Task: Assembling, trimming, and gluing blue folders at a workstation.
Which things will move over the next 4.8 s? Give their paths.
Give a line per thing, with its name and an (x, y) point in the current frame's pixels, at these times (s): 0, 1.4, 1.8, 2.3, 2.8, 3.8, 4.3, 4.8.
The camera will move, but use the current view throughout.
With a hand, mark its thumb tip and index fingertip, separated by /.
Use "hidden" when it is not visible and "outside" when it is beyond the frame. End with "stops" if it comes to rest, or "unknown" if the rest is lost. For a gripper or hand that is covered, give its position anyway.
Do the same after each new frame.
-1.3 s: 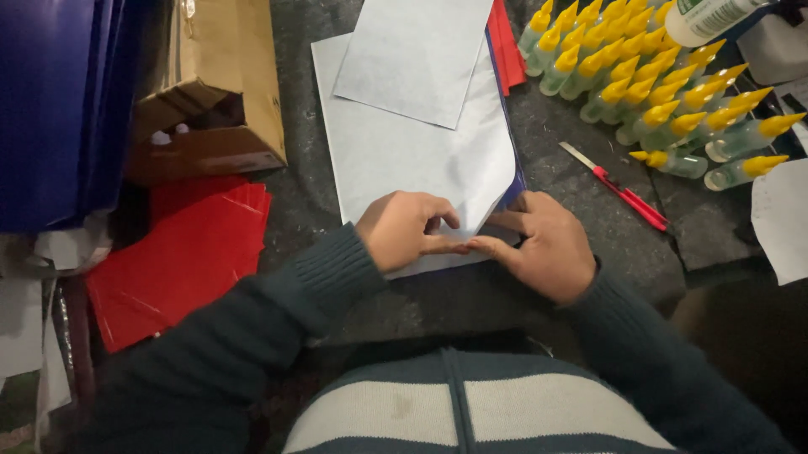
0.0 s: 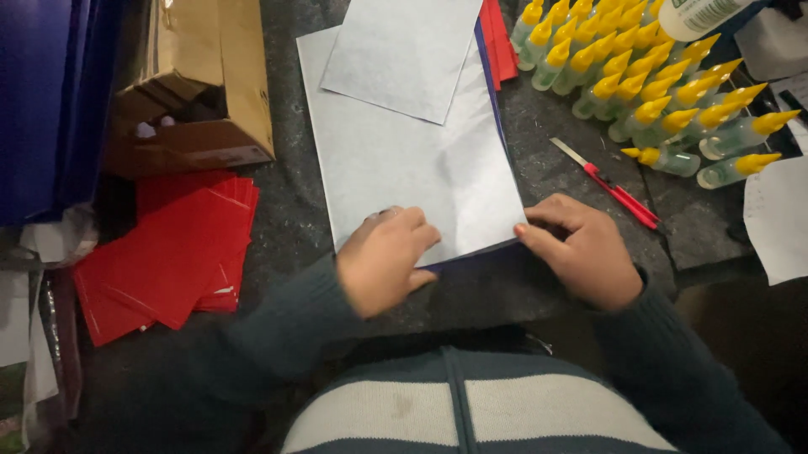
blue paper sheet with white back: (410, 145) (416, 149) (417, 148) (406, 156) (412, 180) (450, 246) (439, 235) (444, 240)
left hand: (432, 277)/(432, 242) (416, 276)/(403, 259) (419, 276)/(406, 238) (463, 255)/(454, 248) (462, 297)/(438, 287) (334, 298)/(369, 296) (347, 263)/(350, 228) (431, 304)/(411, 243)
right hand: (519, 235)/(519, 224) (545, 200)/(551, 220) (539, 205)/(546, 226) (523, 220)/(531, 239) (529, 243)/(499, 230) (544, 223)/(539, 226) (522, 202)/(531, 205) (517, 206)/(535, 209)

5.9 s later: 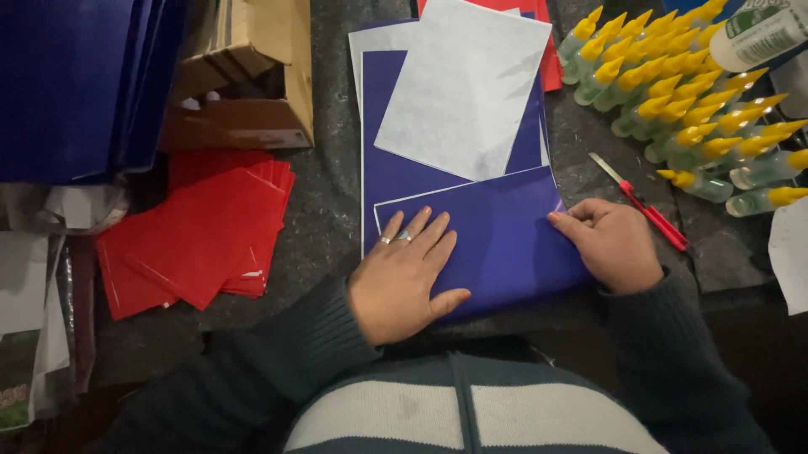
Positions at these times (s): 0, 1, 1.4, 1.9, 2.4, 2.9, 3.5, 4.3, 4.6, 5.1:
blue paper sheet with white back: (480, 246) (477, 249) (478, 248) (480, 250) (481, 250) (480, 249) (525, 213) (495, 187) (493, 207) (485, 211)
left hand: (462, 295)/(448, 233) (463, 296)/(447, 234) (463, 295)/(449, 234) (464, 296)/(450, 234) (464, 295)/(450, 235) (462, 301)/(448, 233) (399, 255)/(377, 195) (380, 272)/(409, 256) (406, 301)/(413, 286) (419, 273)/(413, 267)
right hand: (553, 220)/(566, 226) (567, 257)/(587, 246) (586, 280)/(574, 262) (599, 314)/(588, 289) (593, 326)/(591, 292) (597, 256)/(599, 245) (678, 201)/(683, 150) (583, 246)/(577, 227) (575, 290)/(567, 266) (582, 312)/(578, 294)

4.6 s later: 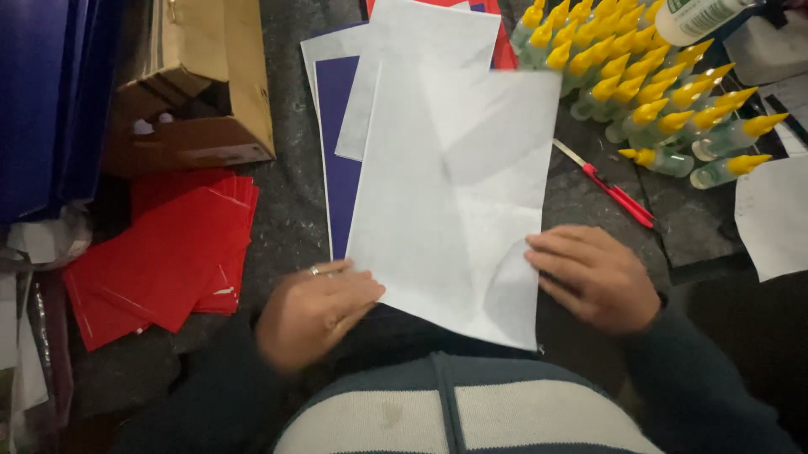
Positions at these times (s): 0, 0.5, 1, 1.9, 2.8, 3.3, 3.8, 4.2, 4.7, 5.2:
left hand: (372, 303)/(378, 288) (382, 274)/(378, 269) (386, 247)/(376, 252) (389, 235)/(365, 222) (494, 332)/(489, 249) (493, 328)/(490, 244) (493, 330)/(498, 248) (492, 330)/(493, 246) (464, 353)/(484, 265) (399, 351)/(421, 288)
right hand: (543, 277)/(532, 254) (552, 298)/(547, 281) (540, 246)/(553, 252) (534, 243)/(551, 250) (533, 240)/(552, 247) (532, 240)/(553, 246) (537, 241)/(547, 205) (518, 280)/(504, 233) (496, 343)/(508, 255) (542, 325)/(560, 273)

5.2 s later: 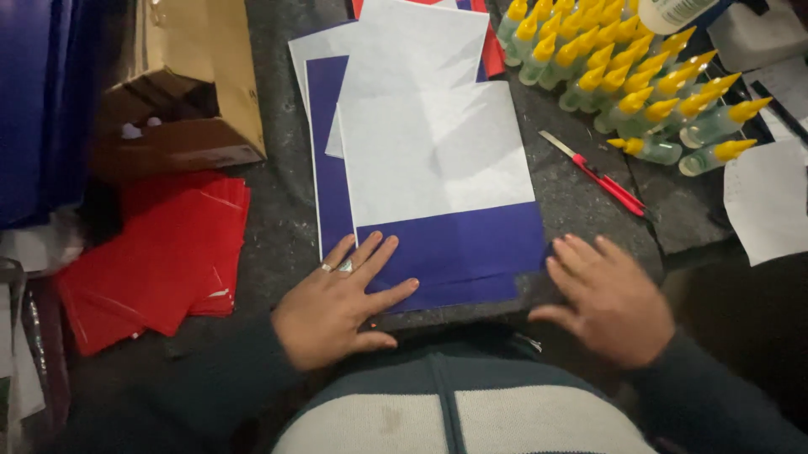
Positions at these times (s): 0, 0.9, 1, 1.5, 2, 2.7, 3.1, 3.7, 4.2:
blue paper sheet with white back: (439, 192) (440, 191) (441, 190) (439, 214) stops
left hand: (395, 346)/(414, 283) (453, 289)/(469, 255) (451, 288)/(471, 255) (443, 290)/(439, 277) (452, 276)/(446, 208) (456, 277)/(444, 211) (456, 277)/(443, 209) (454, 280)/(438, 211) (457, 272)/(441, 199)
right hand: (537, 316)/(552, 263) (447, 138)/(478, 84) (455, 119)/(474, 85) (492, 210)/(485, 199) (488, 216)/(480, 201) (556, 204)/(549, 189) (541, 222)/(532, 202) (543, 225)/(535, 208) (538, 208)/(532, 183)

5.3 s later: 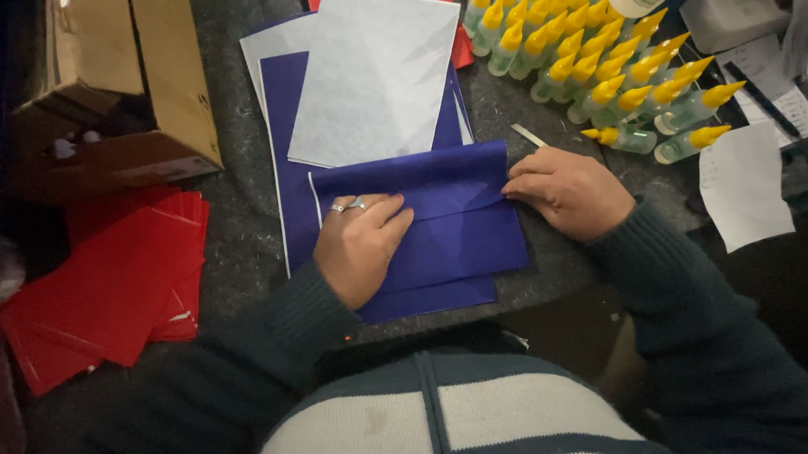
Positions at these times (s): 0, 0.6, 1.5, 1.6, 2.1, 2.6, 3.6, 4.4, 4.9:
blue paper sheet with white back: (417, 221) (416, 218) (417, 218) (413, 218) (410, 220) (408, 222) (402, 224) (398, 220) (407, 211)
left hand: (394, 232)/(405, 213) (400, 233)/(406, 214) (404, 237)/(407, 224) (414, 232)/(406, 226) (440, 256)/(433, 192) (429, 225)/(398, 162) (403, 230)/(368, 166) (366, 227)/(317, 164) (397, 263)/(381, 188)
right hand: (519, 200)/(508, 191) (471, 290)/(472, 241) (440, 284)/(450, 207) (435, 287)/(444, 204) (431, 286)/(442, 205) (425, 290)/(436, 209) (403, 253)/(404, 160) (439, 223)/(467, 137) (409, 268)/(407, 194)

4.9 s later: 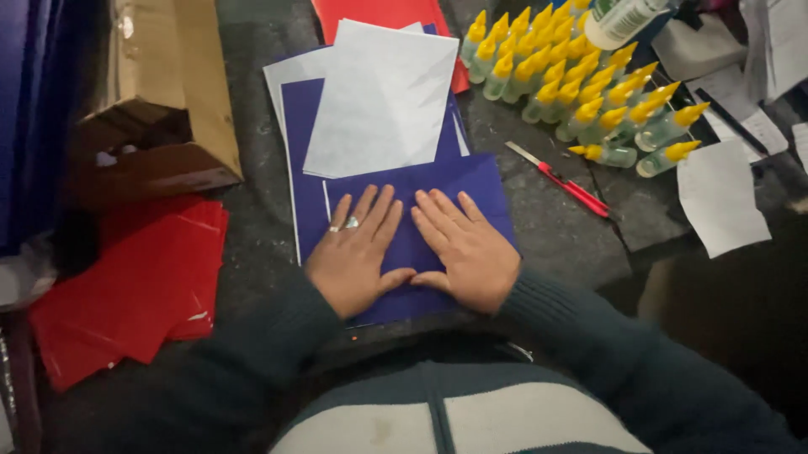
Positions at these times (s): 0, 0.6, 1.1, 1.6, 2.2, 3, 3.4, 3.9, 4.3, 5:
blue paper sheet with white back: (419, 224) (428, 227) (431, 229) (419, 228) (414, 213) (399, 211) stops
small glue bottle with yellow nozzle: (606, 155) (606, 155) (620, 157) (597, 186) (566, 177) (509, 136) (495, 128) (488, 128) stops
left hand: (409, 274)/(395, 203) (408, 266)/(392, 199) (402, 253)/(394, 198) (369, 226)/(354, 179) (345, 235)/(334, 197) (367, 211)/(354, 203) (355, 208)/(349, 212) stops
right hand: (420, 279)/(419, 209) (605, 205)/(618, 181) (620, 177)/(638, 150) (617, 198)/(604, 177) (583, 175)/(570, 161) (519, 130)/(515, 123) (488, 128)/(496, 118) (478, 128)/(490, 117) stops

